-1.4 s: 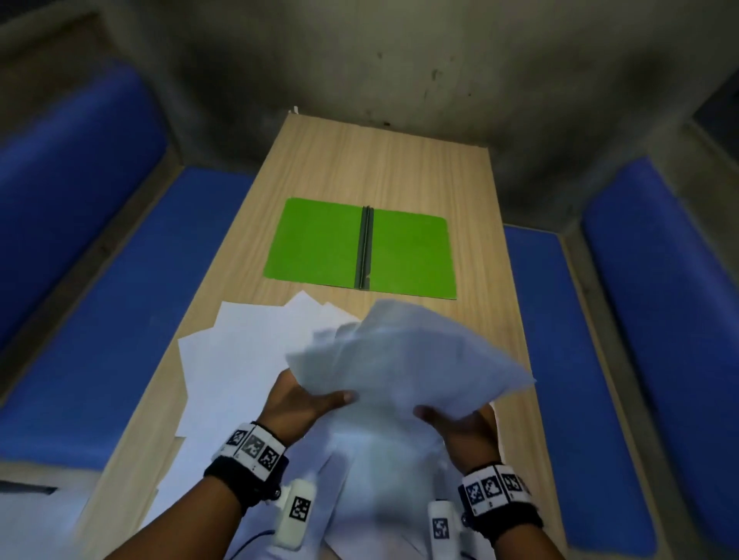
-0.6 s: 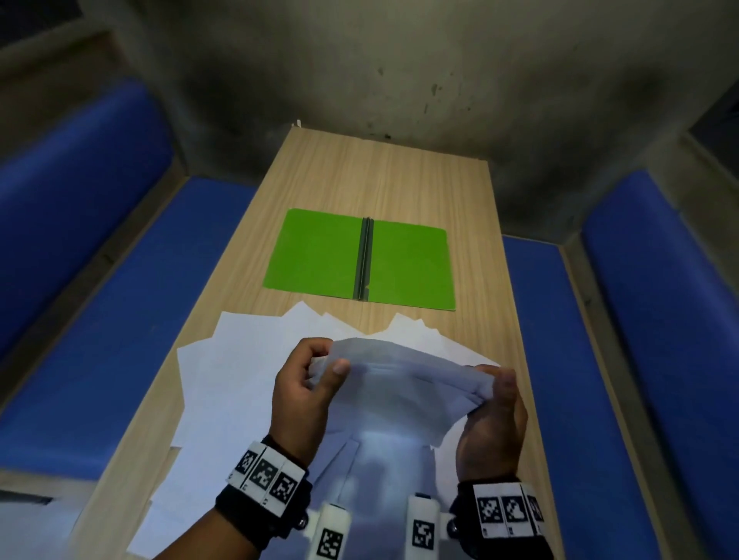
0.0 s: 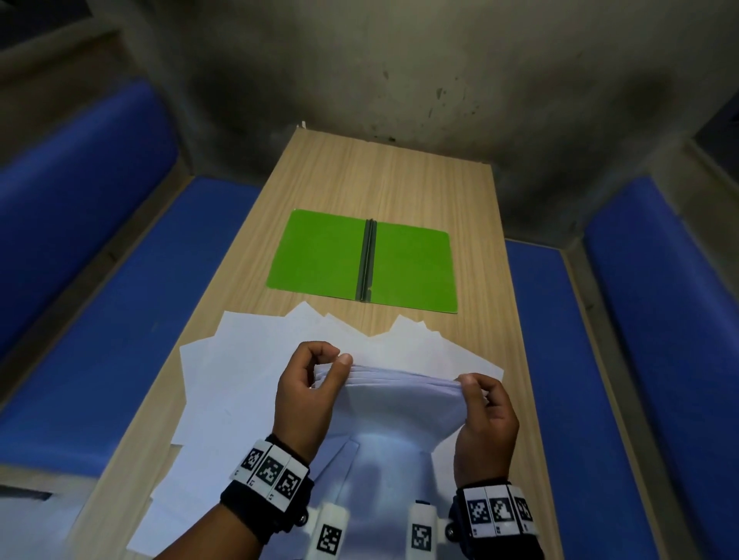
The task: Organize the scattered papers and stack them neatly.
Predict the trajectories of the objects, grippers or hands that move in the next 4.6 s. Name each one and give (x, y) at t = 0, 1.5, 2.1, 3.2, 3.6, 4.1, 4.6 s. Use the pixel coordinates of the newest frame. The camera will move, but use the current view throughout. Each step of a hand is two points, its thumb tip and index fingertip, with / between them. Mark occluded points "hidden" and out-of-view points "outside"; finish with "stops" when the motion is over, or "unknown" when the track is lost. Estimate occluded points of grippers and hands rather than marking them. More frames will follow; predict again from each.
stack of white papers: (395, 398) (279, 384) (126, 392) (145, 396) (227, 413) (261, 451) (294, 406)
bunch of white sheets: hidden (369, 399) (306, 393) (353, 442) (384, 469) (379, 488) (370, 424)
left hand: (344, 360)/(338, 359) (249, 411)/(243, 406) (118, 431)/(106, 429) (136, 430)/(125, 432) (206, 439)/(197, 431) (248, 446)/(243, 445) (262, 424)/(259, 425)
right hand: (469, 379)/(462, 381) (361, 383)/(368, 406) (350, 381)/(350, 383) (401, 446)/(402, 436) (445, 455)/(444, 447) (418, 474)/(426, 468) (411, 410)/(415, 407)

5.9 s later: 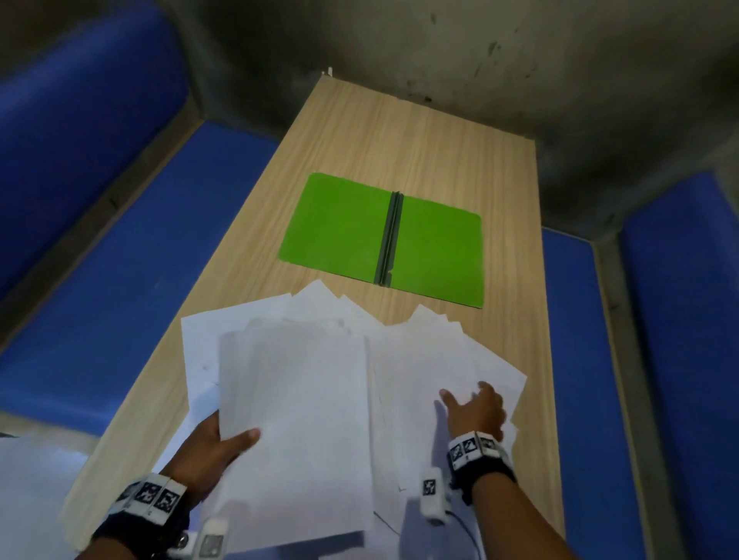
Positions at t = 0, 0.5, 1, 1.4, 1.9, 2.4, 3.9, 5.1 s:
stack of white papers: (297, 427) (213, 435) (250, 455) (302, 457) (298, 478) (332, 442) (318, 426) (287, 444)
bunch of white sheets: (427, 387) (415, 395) (498, 411) (556, 396) (438, 416) (403, 441) hidden hidden
left hand: (262, 430)/(257, 407) (172, 451)/(167, 428) (219, 457)/(211, 430) (267, 462)/(262, 431) (290, 482)/(284, 448) (281, 452)/(283, 437) (252, 468)/(264, 456) (247, 460)/(240, 430)
right hand: (438, 392)/(473, 386) (448, 404)/(456, 402) (525, 415)/(526, 397) (566, 410)/(569, 411) (435, 454)/(442, 457) (408, 456)/(420, 461) (347, 549)/(376, 455) (394, 403)/(404, 432)

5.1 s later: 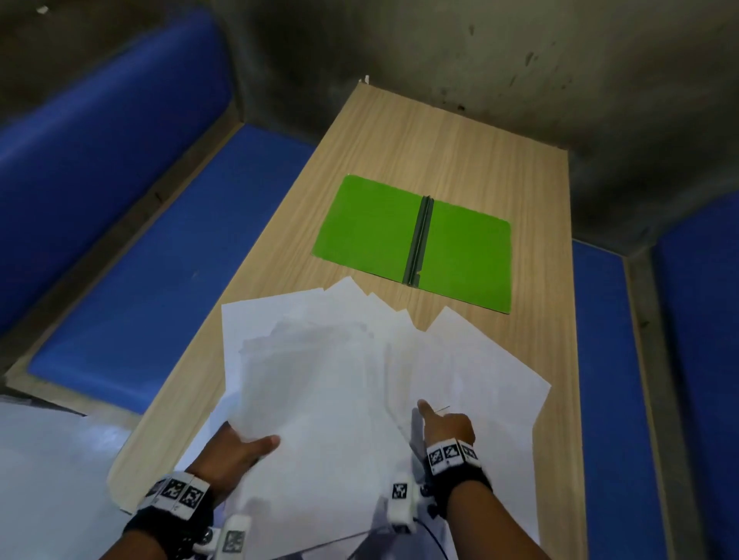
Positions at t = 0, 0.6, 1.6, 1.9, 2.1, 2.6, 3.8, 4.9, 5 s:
stack of white papers: (318, 427) (202, 404) (211, 409) (214, 413) (218, 420) (229, 431) (234, 434) (320, 436) (327, 436)
bunch of white sheets: hidden (387, 394) (426, 419) (438, 437) (431, 473) (430, 473) (435, 429) (402, 465) (399, 469)
left hand: (282, 439)/(274, 411) (171, 422)/(168, 404) (179, 421)/(170, 400) (184, 425)/(179, 411) (189, 430)/(183, 416) (195, 440)/(188, 418) (199, 446)/(187, 416) unknown
right hand: (420, 398)/(429, 427) (422, 399)/(417, 399) (455, 432)/(468, 425) (475, 455)/(506, 446) (484, 486)/(488, 472) (456, 512)/(472, 470) (455, 452)/(482, 448) unknown

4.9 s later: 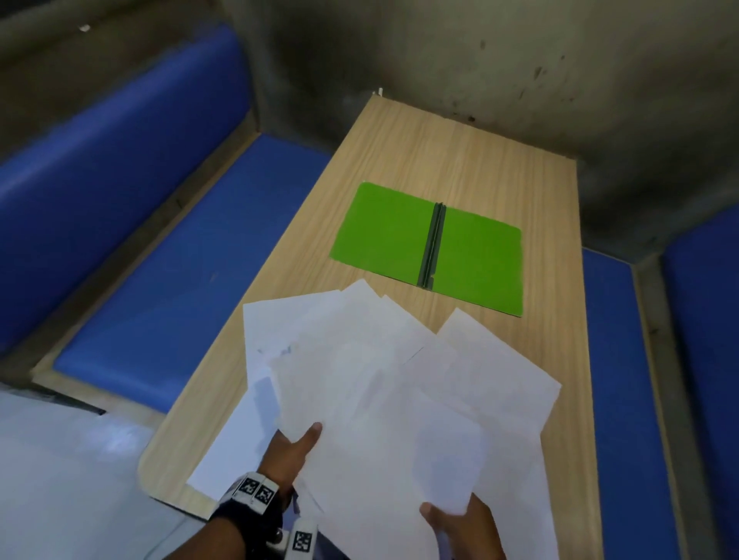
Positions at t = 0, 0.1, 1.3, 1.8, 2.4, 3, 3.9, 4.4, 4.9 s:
stack of white papers: (341, 430) (348, 431) (373, 441) (426, 386) (453, 394) (460, 410) (381, 371) (204, 375) (180, 372)
bunch of white sheets: (369, 309) (369, 309) (369, 309) (369, 309) (369, 309) (369, 309) (369, 309) (369, 309) (354, 344)

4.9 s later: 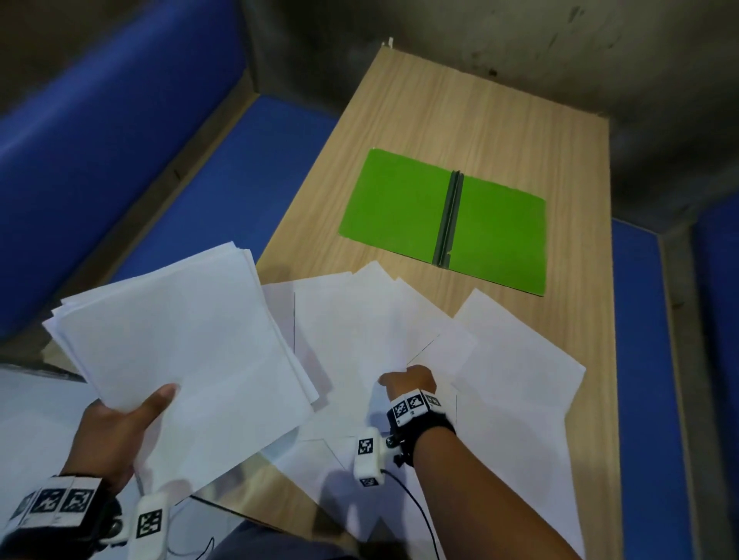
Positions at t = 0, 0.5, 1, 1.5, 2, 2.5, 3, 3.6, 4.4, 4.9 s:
stack of white papers: (185, 364) (214, 375) (229, 376) (226, 388) (239, 401) (244, 410) (273, 416) (294, 416) (291, 409) (293, 409)
bunch of white sheets: (369, 341) (377, 326) (405, 337) (447, 308) (404, 455) (434, 468) (514, 507) (544, 502) (415, 476) (414, 467)
left hand: (174, 388)/(158, 381) (198, 388)/(186, 383) (212, 389)/(200, 385) (209, 402)/(198, 399) (223, 413)/(210, 409) (233, 424)/(212, 418) (252, 428)/(240, 425) (271, 424)/(260, 426) (274, 418)/(266, 418) (278, 416)/(269, 416)
right hand: (383, 374)/(393, 376) (390, 363)/(391, 362) (437, 368)/(443, 374) (460, 338)/(474, 352) (441, 437)/(454, 416) (460, 442)/(469, 447) (533, 509)/(574, 491) (554, 506)/(570, 487) (431, 456)/(450, 413) (449, 447)/(447, 425)

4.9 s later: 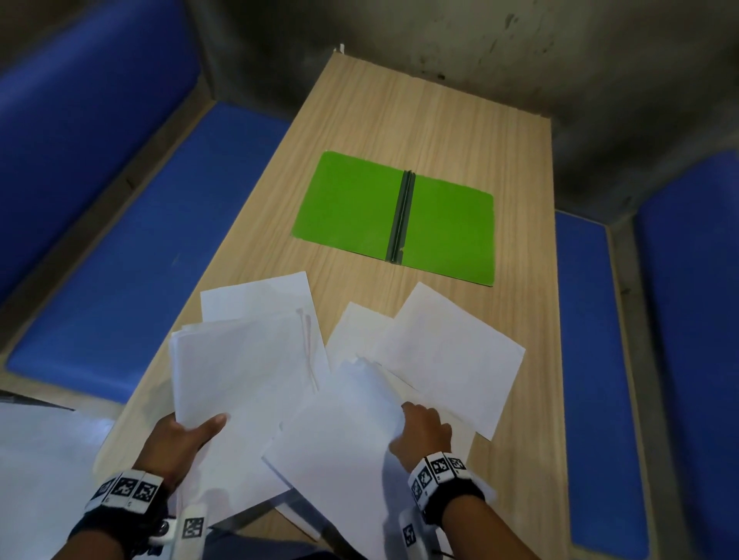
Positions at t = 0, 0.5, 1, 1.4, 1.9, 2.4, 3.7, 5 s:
stack of white papers: (242, 410) (230, 408) (233, 413) (237, 410) (213, 407) (215, 407) (209, 412) (221, 421)
bunch of white sheets: (344, 450) (427, 385) (434, 366) (446, 374) (314, 373) (302, 367) (379, 416) (375, 386)
left hand: (226, 418)/(218, 419) (206, 416)/(196, 415) (207, 419)/(196, 422) (212, 415)/(204, 414) (222, 416)/(214, 415) (225, 412)/(216, 407) (180, 420)/(170, 423) (191, 431)/(184, 429)
right hand: (402, 436)/(401, 415) (460, 366)/(472, 355) (468, 349)/(478, 323) (476, 352)/(472, 335) (355, 360)/(360, 348) (335, 369)/(366, 352) (408, 453)/(443, 446) (410, 390)/(420, 378)

